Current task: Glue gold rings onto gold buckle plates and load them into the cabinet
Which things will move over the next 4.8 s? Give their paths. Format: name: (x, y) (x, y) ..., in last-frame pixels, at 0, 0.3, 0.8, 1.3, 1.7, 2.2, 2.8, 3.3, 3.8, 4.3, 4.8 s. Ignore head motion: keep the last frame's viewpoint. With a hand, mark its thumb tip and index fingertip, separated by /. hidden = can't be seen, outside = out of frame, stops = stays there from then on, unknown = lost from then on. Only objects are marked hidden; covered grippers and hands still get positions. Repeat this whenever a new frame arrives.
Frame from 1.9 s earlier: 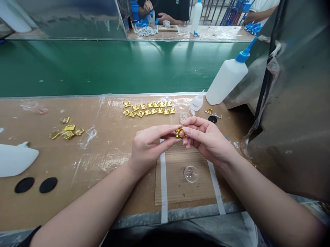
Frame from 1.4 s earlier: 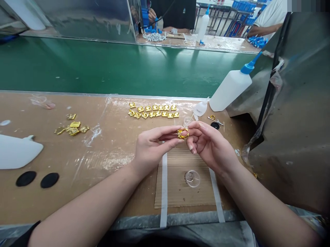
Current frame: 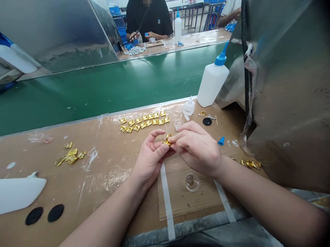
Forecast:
gold buckle plate: (167, 143) (166, 143) (169, 147) (171, 159) (174, 161) (168, 159) (165, 159) (166, 164) (167, 171) (169, 175) (169, 177)
gold ring: (168, 137) (168, 137) (169, 141) (170, 152) (174, 154) (169, 151) (167, 152) (164, 157) (168, 163) (170, 167) (169, 168)
left hand: (170, 145)/(164, 134) (171, 145)/(163, 133) (173, 152)/(168, 143) (176, 164)/(169, 154) (177, 169)/(169, 154) (172, 162)/(168, 152) (172, 161)/(170, 157) (170, 167)/(162, 164) (173, 174)/(166, 170) (175, 178)/(165, 173) (174, 180)/(164, 174)
right hand: (174, 146)/(179, 155) (174, 145)/(181, 155) (176, 146)/(190, 153) (180, 154)/(195, 167) (181, 157)/(193, 168) (179, 159)/(171, 161) (180, 164)/(171, 159) (174, 172)/(173, 159) (174, 181)/(173, 167) (173, 185)/(173, 173) (172, 187)/(173, 176)

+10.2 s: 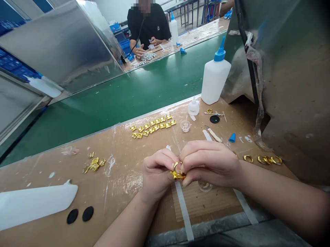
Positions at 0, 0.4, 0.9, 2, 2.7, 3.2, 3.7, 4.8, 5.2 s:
gold buckle plate: (178, 176) (179, 175) (179, 161) (179, 152) (183, 149) (179, 150) (177, 150) (136, 143) (136, 143)
gold ring: (178, 167) (178, 167) (179, 154) (179, 151) (178, 157) (177, 156) (177, 156) hidden hidden
gold buckle plate: (102, 163) (102, 163) (102, 163) (102, 163) (102, 163) (102, 163) (102, 163) (99, 165) (110, 165)
left hand: (185, 178)/(175, 173) (186, 179)/(175, 172) (182, 165)/(179, 158) (176, 158)/(177, 143) (171, 160)/(179, 148) (174, 156)/(178, 150) (173, 154)/(174, 149) (97, 161)/(94, 162) (106, 162)/(101, 165)
right hand: (182, 186)/(182, 175) (185, 189)/(178, 162) (183, 169)/(178, 151) (179, 151)/(176, 148) (181, 154)/(176, 153) (182, 155)/(177, 153) (185, 153)/(176, 152) (185, 156)/(177, 157) (184, 161)/(175, 163)

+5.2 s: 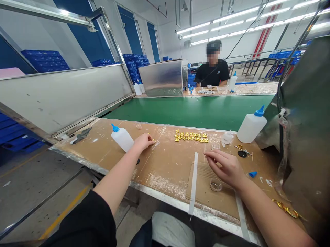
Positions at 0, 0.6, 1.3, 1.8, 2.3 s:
gold buckle plate: (161, 142) (181, 146) (176, 148) (158, 142) (154, 141)
left hand: (155, 141)/(152, 141) (182, 148)/(180, 153) (176, 149)/(174, 153) (158, 144)/(158, 144) (146, 143)/(146, 143)

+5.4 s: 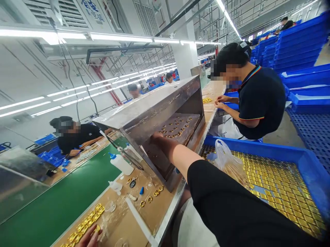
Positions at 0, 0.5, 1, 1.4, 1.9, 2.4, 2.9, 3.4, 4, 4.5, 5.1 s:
gold buckle plate: hidden hidden hidden (83, 234) (77, 235) (79, 235) (77, 240) (74, 242) stops
gold ring: hidden hidden (148, 230) (116, 227) (86, 225) (88, 223) (91, 222) (86, 228) (88, 227) (86, 232) (85, 231)

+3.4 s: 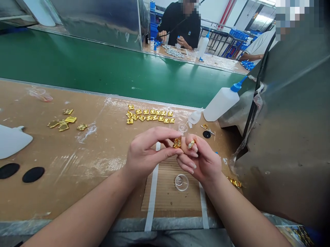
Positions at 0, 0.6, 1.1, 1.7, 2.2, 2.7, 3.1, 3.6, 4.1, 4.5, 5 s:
gold buckle plate: (177, 143) (178, 148) (180, 150) (180, 149) (179, 144) (179, 143) (179, 143) (178, 145) (177, 141) (180, 132) (182, 136)
gold ring: (191, 144) (193, 146) (193, 151) (190, 147) (192, 140) (184, 145) (185, 144) (187, 147) (183, 143) (181, 137) (184, 141)
left hand: (181, 150)/(183, 135) (185, 156)/(187, 141) (187, 162)/(191, 141) (186, 161)/(187, 142) (184, 155)/(185, 138) (182, 152)/(184, 136) (181, 154)/(183, 138) (180, 153)/(183, 142) (180, 150)/(180, 136) (175, 144)/(179, 128) (176, 146)/(186, 129)
right hand: (195, 139)/(195, 153) (194, 142)/(195, 153) (195, 144)/(193, 155) (195, 142)/(193, 154) (193, 136)/(192, 144) (190, 139)/(185, 149) (188, 137)/(184, 149) (193, 141)/(184, 151) (188, 139)/(181, 146) (183, 140)/(178, 138) (182, 142)/(181, 139)

